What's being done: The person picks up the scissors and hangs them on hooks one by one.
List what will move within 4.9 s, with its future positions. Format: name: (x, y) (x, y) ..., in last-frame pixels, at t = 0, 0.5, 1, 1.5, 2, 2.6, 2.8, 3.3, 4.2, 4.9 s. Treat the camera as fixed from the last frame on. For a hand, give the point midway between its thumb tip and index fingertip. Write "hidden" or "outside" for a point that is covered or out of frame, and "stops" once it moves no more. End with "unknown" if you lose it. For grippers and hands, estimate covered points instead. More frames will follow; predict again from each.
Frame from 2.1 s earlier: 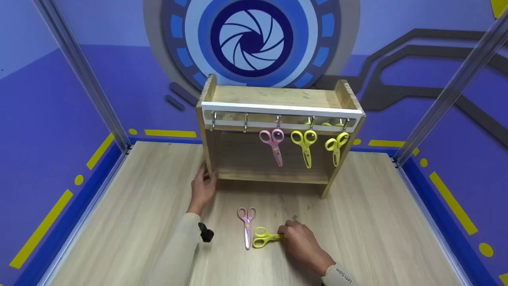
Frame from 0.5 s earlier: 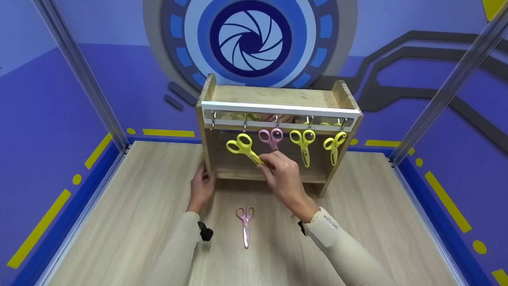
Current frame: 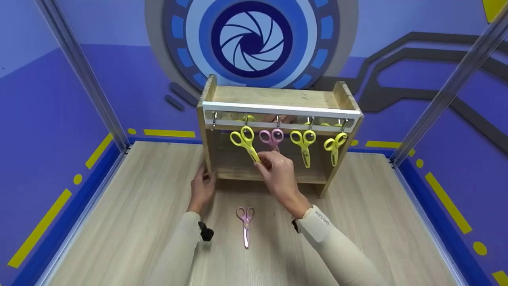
pink scissors: (246, 224) (246, 224) (246, 224) (246, 224) (246, 224) (246, 224) (246, 224) (246, 224) (247, 224) (259, 222)
right hand: (259, 163) (255, 163) (252, 161) (249, 160) (251, 159) (253, 177) (249, 193) (244, 216) (246, 231) (270, 222)

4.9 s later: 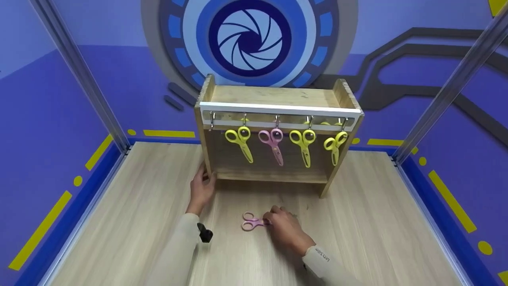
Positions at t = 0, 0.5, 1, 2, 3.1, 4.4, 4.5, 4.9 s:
pink scissors: (260, 222) (259, 221) (259, 221) (248, 192) (217, 146) (212, 144) stops
right hand: (270, 223) (271, 222) (272, 222) (263, 198) (230, 161) (221, 163) stops

